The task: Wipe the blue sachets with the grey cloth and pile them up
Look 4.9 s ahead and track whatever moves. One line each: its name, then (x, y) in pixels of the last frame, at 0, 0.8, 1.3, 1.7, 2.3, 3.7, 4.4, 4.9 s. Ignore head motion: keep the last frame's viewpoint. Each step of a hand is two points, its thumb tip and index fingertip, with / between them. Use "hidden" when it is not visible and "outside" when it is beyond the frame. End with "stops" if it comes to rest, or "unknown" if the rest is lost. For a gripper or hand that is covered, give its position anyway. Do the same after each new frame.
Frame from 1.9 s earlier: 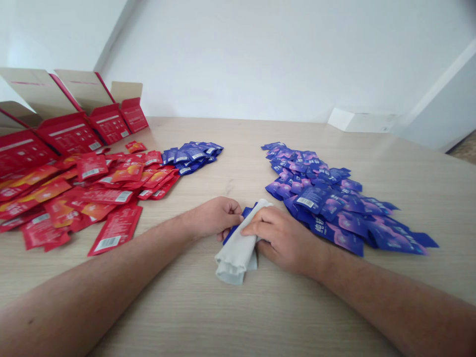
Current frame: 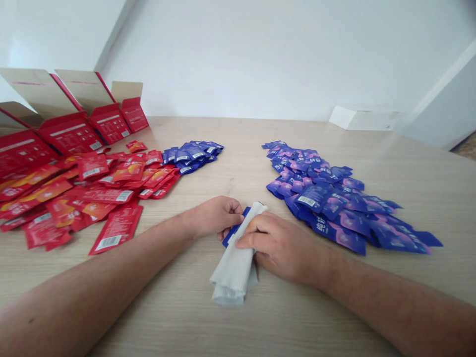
grey cloth: (236, 259) (245, 231) (254, 215) (252, 217) (236, 256) stops
blue sachet: (236, 230) (238, 216) (220, 239) (223, 231) (231, 236) stops
left hand: (247, 221)/(242, 225) (240, 210)/(234, 215) (236, 228)/(231, 226) (233, 231)/(225, 214) (242, 221)/(238, 229) stops
right hand: (256, 243)/(239, 242) (264, 225)/(249, 219) (272, 212)/(260, 202) (270, 214)/(258, 204) (256, 242)/(239, 241) (255, 245)/(239, 245) stops

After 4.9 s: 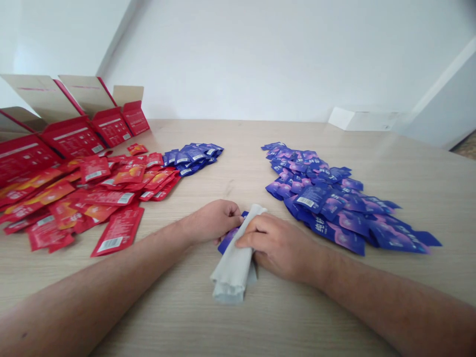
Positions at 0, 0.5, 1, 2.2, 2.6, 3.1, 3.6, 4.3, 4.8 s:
grey cloth: (235, 259) (241, 242) (233, 265) (240, 244) (239, 251) (235, 259) (240, 245) (237, 256) (238, 249)

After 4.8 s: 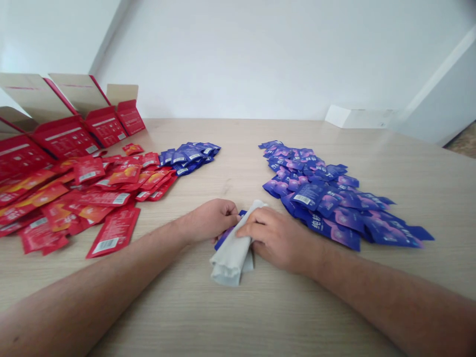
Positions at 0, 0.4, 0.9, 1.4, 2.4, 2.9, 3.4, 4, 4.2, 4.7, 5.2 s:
grey cloth: (234, 248) (238, 241) (237, 234) (240, 229) (262, 227) (263, 227) (260, 231) (250, 236) (247, 234) (230, 251) (242, 228)
blue sachet: (227, 235) (228, 231) (214, 188) (171, 152) hidden hidden hidden hidden hidden hidden hidden
blue sachet: hidden hidden hidden hidden (308, 159) (304, 144) (240, 198) (241, 220) (237, 222) (228, 227) (239, 226)
left hand: (242, 220)/(236, 227) (241, 220)/(236, 227) (212, 176)/(207, 185) (174, 144)/(171, 147) (304, 163)/(303, 160) (298, 149)/(295, 148) (235, 207)/(239, 203) (251, 216)/(247, 213) (246, 217)/(240, 222) (240, 219)/(234, 225) (243, 219)/(237, 225)
right hand: (253, 242)/(237, 239) (254, 238)/(238, 235) (259, 223)/(244, 218) (259, 222)/(244, 216) (277, 221)/(267, 212) (277, 218)/(267, 213) (281, 222)/(266, 210) (267, 228)/(251, 226) (265, 226)/(248, 222) (251, 239)/(235, 236) (258, 226)/(243, 222)

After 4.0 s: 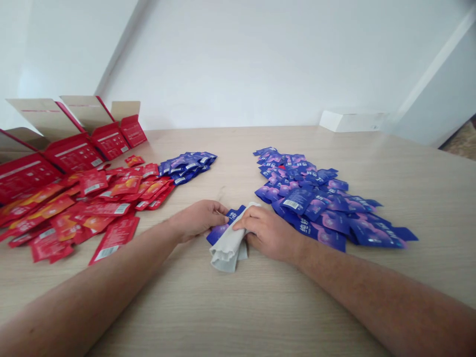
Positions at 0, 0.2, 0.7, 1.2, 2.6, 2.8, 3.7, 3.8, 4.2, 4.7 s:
grey cloth: (231, 241) (229, 238) (213, 254) (225, 234) (222, 242) (215, 264) (217, 254) (221, 244) (219, 247) (213, 264)
blue sachet: (225, 226) (222, 228) (214, 233) (224, 232) (215, 236) (214, 241) (215, 236) (218, 230) (218, 231) (214, 240)
left hand: (233, 222)/(233, 220) (230, 223)/(225, 228) (225, 225)/(220, 231) (227, 225)/(223, 231) (225, 229)/(220, 234) stops
right hand: (248, 233)/(233, 232) (246, 231)/(230, 228) (233, 243)/(218, 241) (240, 232)/(226, 228) (238, 236)/(223, 233) (234, 247)/(218, 248) (233, 246)/(220, 245) (236, 240)/(222, 238) (236, 241)/(221, 239) (231, 251)/(218, 251)

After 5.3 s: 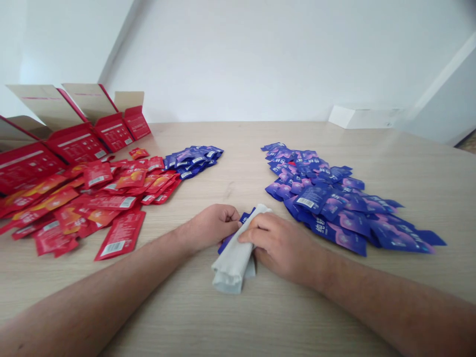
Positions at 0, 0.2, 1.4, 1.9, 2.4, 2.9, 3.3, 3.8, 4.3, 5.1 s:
grey cloth: (237, 254) (233, 270) (241, 244) (234, 266) (239, 246) (234, 261) (232, 270) (239, 246) (233, 263) (232, 265)
right hand: (253, 247)/(239, 245) (249, 257)/(237, 258) (259, 239)/(242, 235) (254, 252)/(239, 252) (257, 244)/(241, 240) (256, 249)/(240, 249) (252, 255)/(238, 256) (256, 243)/(239, 239) (253, 251)/(238, 250) (253, 251)/(238, 251)

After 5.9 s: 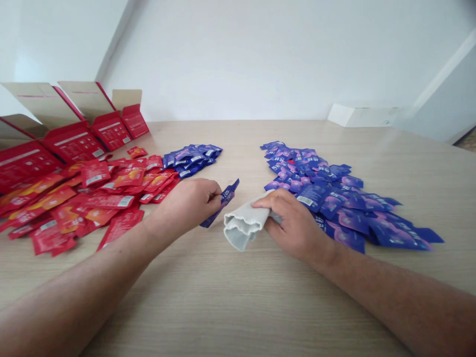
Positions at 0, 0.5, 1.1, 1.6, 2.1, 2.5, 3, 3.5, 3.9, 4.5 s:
grey cloth: (246, 221) (244, 227) (241, 236) (231, 266) (235, 248) (235, 244) (233, 248) (230, 273) (231, 271) (232, 256)
blue sachet: (221, 203) (232, 215) (217, 245) (226, 242) (226, 237) (229, 231) (226, 236) stops
left hand: (221, 199)/(218, 204) (230, 230)/(231, 224) (232, 221)/(228, 226) (240, 221)/(236, 228) stops
right hand: (267, 216)/(253, 208) (265, 220)/(249, 211) (260, 228)/(245, 219) (250, 250)/(235, 252) (251, 242)/(236, 239) (251, 240)/(235, 236) (253, 241)/(236, 238) (249, 256)/(234, 256) (250, 255)/(235, 255) (253, 245)/(236, 243)

